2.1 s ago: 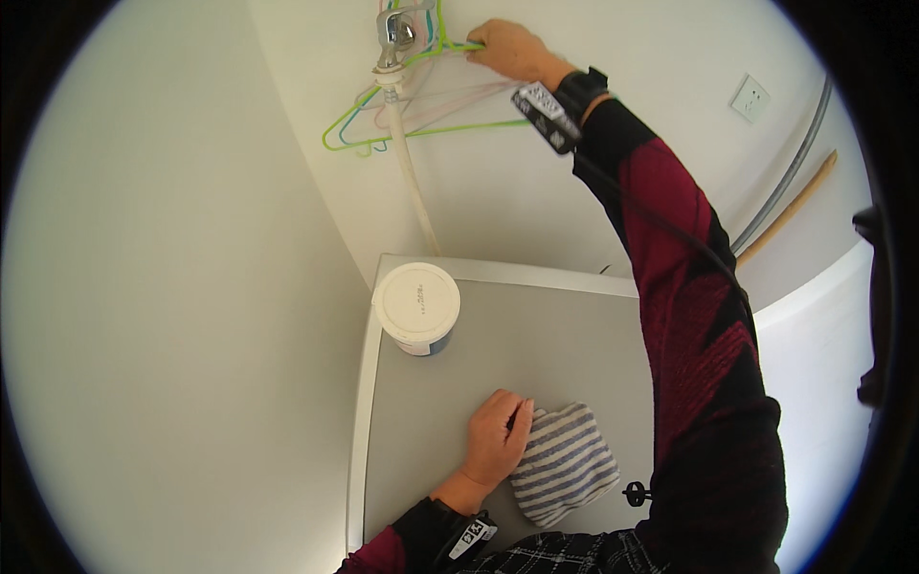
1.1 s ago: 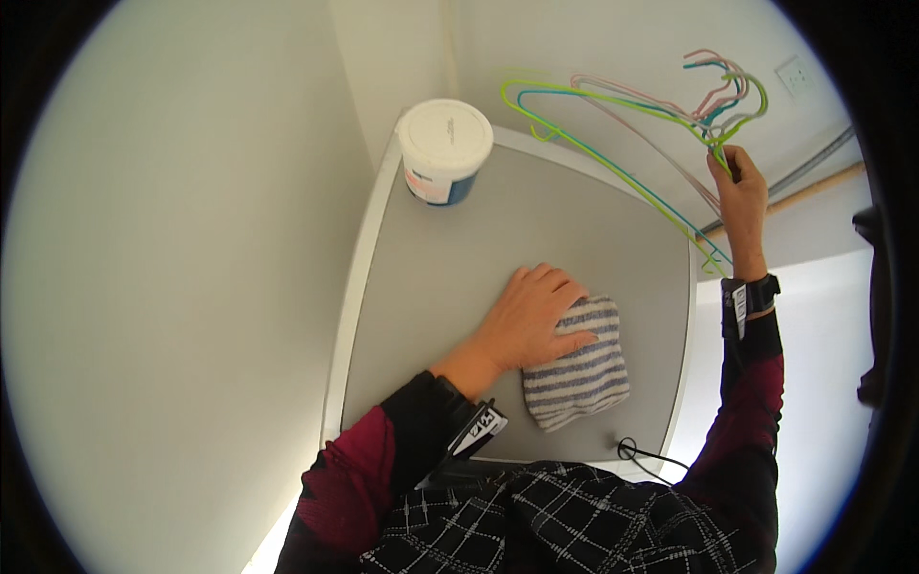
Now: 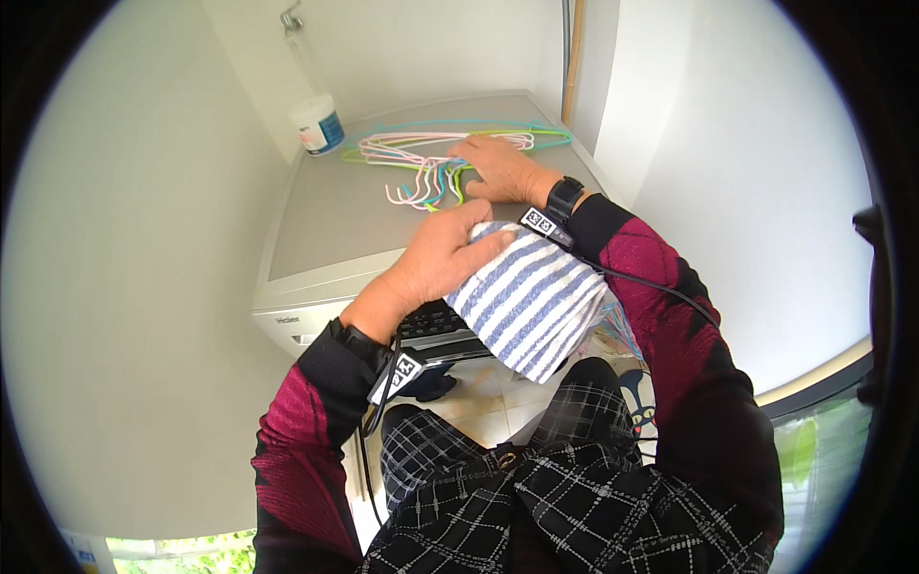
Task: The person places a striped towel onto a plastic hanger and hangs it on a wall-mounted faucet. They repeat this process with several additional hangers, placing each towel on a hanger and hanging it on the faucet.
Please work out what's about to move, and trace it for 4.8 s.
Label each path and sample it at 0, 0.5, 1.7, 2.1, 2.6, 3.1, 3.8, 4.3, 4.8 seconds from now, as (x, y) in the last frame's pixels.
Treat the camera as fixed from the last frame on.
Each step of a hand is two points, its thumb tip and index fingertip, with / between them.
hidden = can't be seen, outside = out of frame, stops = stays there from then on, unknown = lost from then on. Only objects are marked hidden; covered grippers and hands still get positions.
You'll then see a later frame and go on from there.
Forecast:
blue and white striped towel: (528, 301) (381, 72) (448, 106) (446, 123) (497, 96) (506, 67) (466, 84) (533, 66) (437, 153)
pink plastic hanger: hidden hidden hidden hidden (435, 153) (408, 121) (397, 125) (430, 111) (385, 93)
left hand: (510, 234)/(482, 236) (314, 87)/(335, 100) (417, 92)/(435, 94) (413, 103)/(436, 107) (435, 174)/(431, 165) (430, 139)/(425, 136) (430, 138)/(424, 137) (426, 112)/(433, 130) (366, 98)/(370, 143)
right hand: (471, 176)/(456, 154) (447, 71)/(415, 77) (465, 69)/(447, 76) (437, 95)/(415, 103) (477, 88)/(482, 86) (474, 77)/(495, 50) (474, 106)/(481, 62) (513, 61)/(538, 51) (412, 141)/(411, 139)

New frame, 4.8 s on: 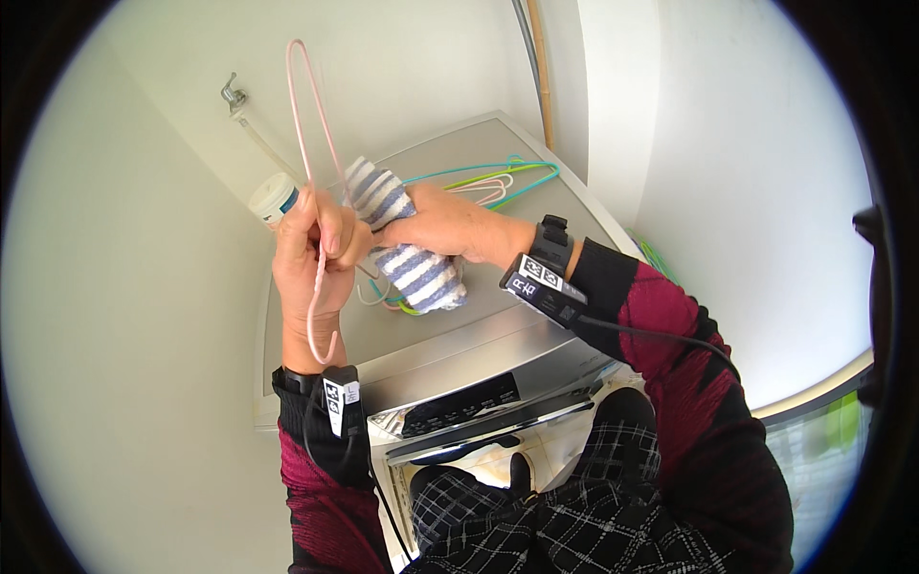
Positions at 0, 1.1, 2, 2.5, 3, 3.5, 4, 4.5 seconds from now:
blue and white striped towel: (402, 237) (393, 177) (329, 243) (460, 124) (368, 207) (406, 183) (375, 180) (468, 146)
pink plastic hanger: (319, 179) (286, 186) (322, 191) (307, 198) (368, 207) (369, 186) (329, 177) (291, 169)
left hand: (298, 192)/(318, 246) (251, 195)/(279, 188) (326, 192)/(340, 159) (270, 189)/(310, 171) (333, 186)/(369, 187) (380, 193)/(393, 177) (405, 218)/(398, 206) (282, 186)/(283, 163)
right hand: (372, 224)/(371, 219) (376, 191)/(366, 176) (366, 246)/(361, 197) (442, 131)/(456, 113) (381, 239)/(374, 168) (396, 199)/(394, 151) (399, 207)/(371, 147) (467, 182)/(457, 123)

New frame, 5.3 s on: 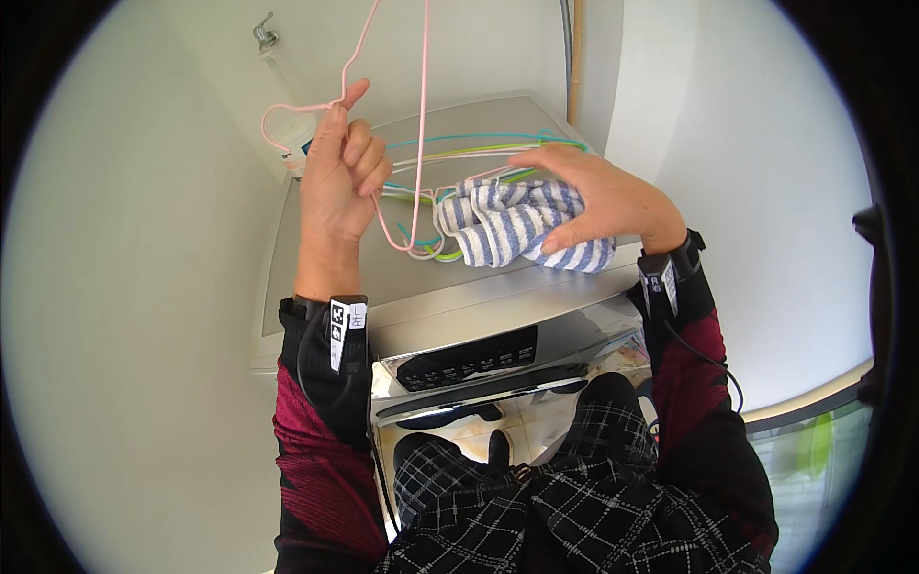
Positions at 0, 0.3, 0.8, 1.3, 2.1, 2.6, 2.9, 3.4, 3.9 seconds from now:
pink plastic hanger: (381, 115) (415, 113) (376, 100) (370, 73) (687, 290) (650, 303) hidden hidden hidden
left hand: (334, 108)/(366, 87) (360, 109)/(400, 98) (330, 105)/(366, 83) (324, 102)/(378, 69) (301, 123)/(345, 119) (311, 131)/(352, 133) (315, 132)/(355, 133) (324, 132)/(348, 130) (382, 148)/(394, 137)
right hand: (546, 244)/(518, 163) (525, 135)/(517, 84) (408, 209)/(400, 166) (412, 146)/(417, 141) (693, 302)/(692, 309) (659, 311)/(657, 308) (656, 312)/(655, 308) (676, 274)/(675, 275) (525, 243)/(505, 174)

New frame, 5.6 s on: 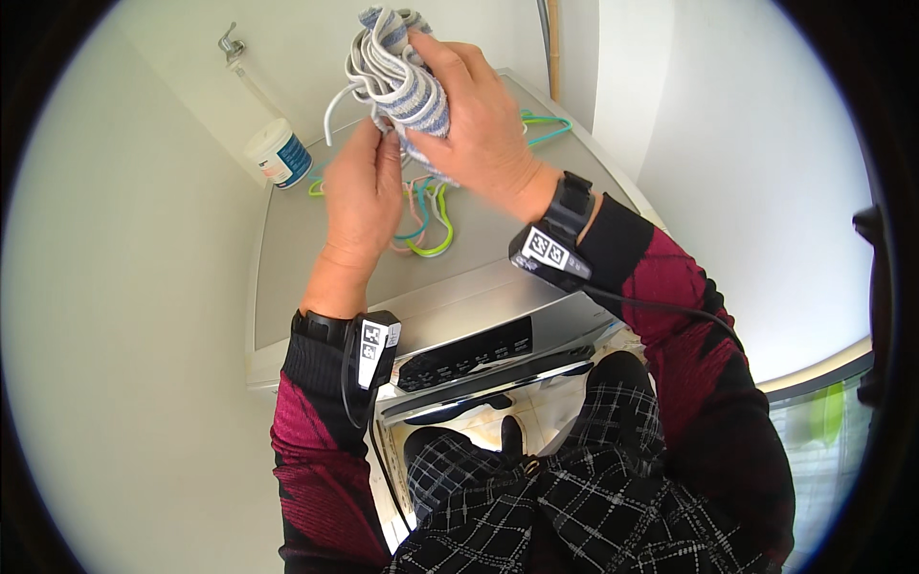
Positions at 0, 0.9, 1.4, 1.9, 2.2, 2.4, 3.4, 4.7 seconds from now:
blue and white striped towel: (402, 89) (396, 145) (434, 92) (509, 73) (489, 90) (486, 90) (453, 104) (390, 184)
pale blue-white plastic hanger: (381, 122) (326, 116) (320, 87) (394, 80) (369, 104) (353, 111) (358, 115) (243, 109)
left hand: (396, 129)/(390, 136) (282, 129)/(300, 117) (285, 120)/(325, 115) (249, 121)/(265, 109) (353, 118)/(368, 141) (330, 120)/(351, 142) (384, 127)/(410, 144) (276, 133)/(299, 119)
right hand: (409, 119)/(412, 42) (377, 130)/(366, 119) (424, 88)/(409, 70) (493, 69)/(464, 38) (478, 85)/(449, 40) (474, 81)/(454, 30) (450, 66)/(432, 69) (414, 200)/(388, 153)

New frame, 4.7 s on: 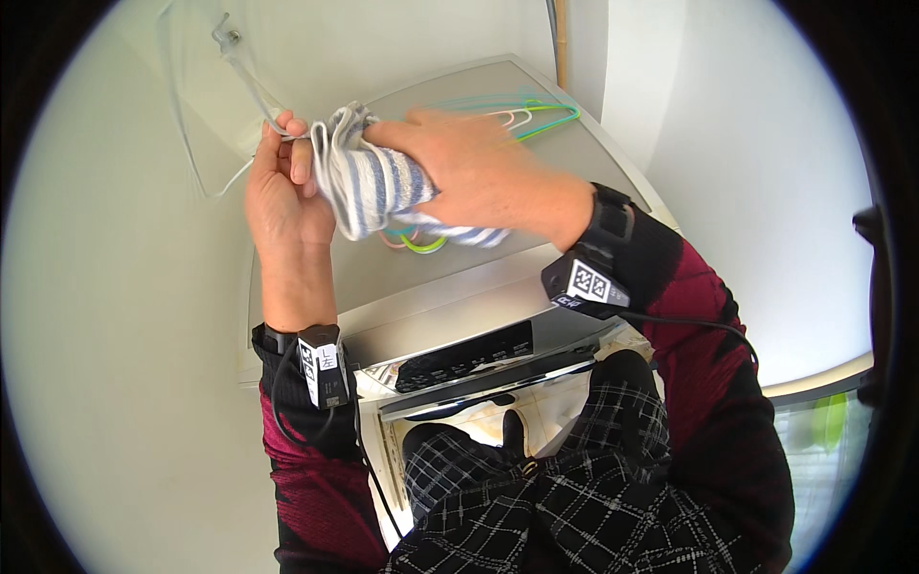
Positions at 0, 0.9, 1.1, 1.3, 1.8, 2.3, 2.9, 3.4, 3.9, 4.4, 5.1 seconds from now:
blue and white striped towel: (381, 179) (502, 136) (493, 204) (499, 208) (508, 201) (508, 201) (508, 201) (508, 201) (508, 201) (508, 201) (491, 209)
pale blue-white plastic hanger: (230, 108) (229, 188) (243, 181) (246, 184) (263, 176) (336, 128) (717, 215) (685, 260) hidden hidden hidden
pink plastic hanger: hidden (427, 144) (427, 144) (427, 144) (427, 144) (427, 144) (427, 144) (427, 144) (427, 144) (427, 144) (423, 163)
left hand: (264, 129)/(287, 115) (242, 133)/(253, 116) (255, 131)/(269, 119) (262, 128)/(280, 116) (295, 122)/(318, 112) (314, 111)/(387, 105) (345, 129)/(377, 133) (323, 137)/(359, 140) (316, 129)/(364, 145) (316, 147)/(326, 148) (406, 192)/(410, 180)
right hand: (407, 196)/(379, 147) (497, 161)/(469, 123) (509, 204)/(473, 171) (526, 205)/(478, 176) (453, 154)/(438, 107) (481, 121)/(457, 128) (725, 246)/(717, 243) (677, 265)/(672, 268) (664, 252)/(653, 258) (701, 231)/(692, 227) (513, 222)/(483, 175)

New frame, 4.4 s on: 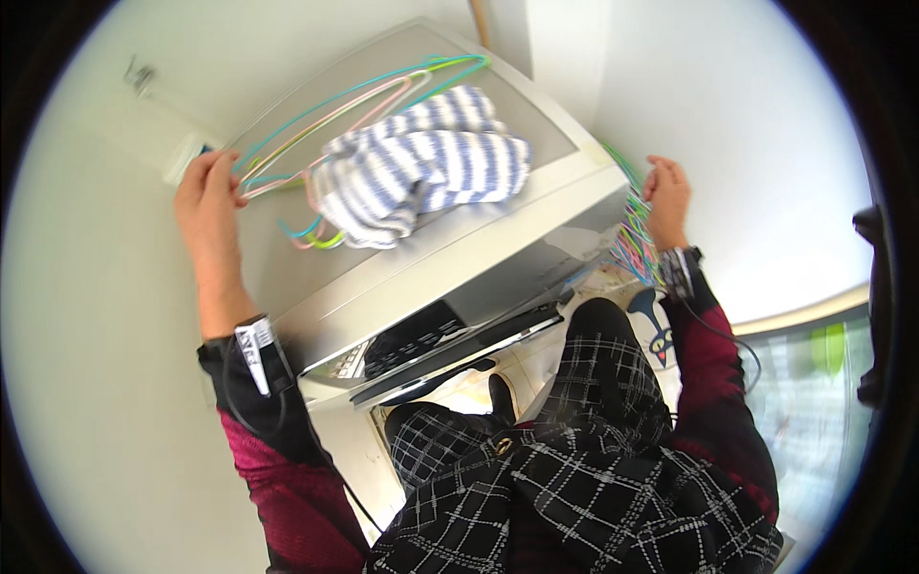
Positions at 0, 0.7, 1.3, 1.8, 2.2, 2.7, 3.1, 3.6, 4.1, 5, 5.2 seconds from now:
blue and white striped towel: (416, 168) (410, 179) (330, 12) (212, 149) (225, 139) (275, 97) (359, 27) (286, 182) (255, 167) (283, 123) (253, 228)
pink plastic hanger: (330, 133) (346, 145) (258, 106) (260, 101) (275, 109) (282, 126) (284, 110) (228, 122) (251, 145) (287, 124) (173, 181)
left hand: (223, 159)/(235, 157) (326, 180)/(329, 166) (222, 135)/(230, 121) (204, 148)/(213, 128) (224, 146)/(236, 129) (245, 137)/(254, 142) (225, 136)/(241, 132) (164, 157)/(188, 136) (180, 144)/(207, 130) (235, 136)/(253, 150) (181, 159)/(193, 170)
right hand: (656, 164)/(646, 161) (435, 187)/(395, 145) outside (234, 182)/(217, 113) (268, 131)/(239, 80) (319, 100)/(291, 63) (347, 24)/outside (255, 178)/(260, 185) (241, 189)/(240, 153) (269, 151)/(286, 92) (281, 254)/(263, 191)

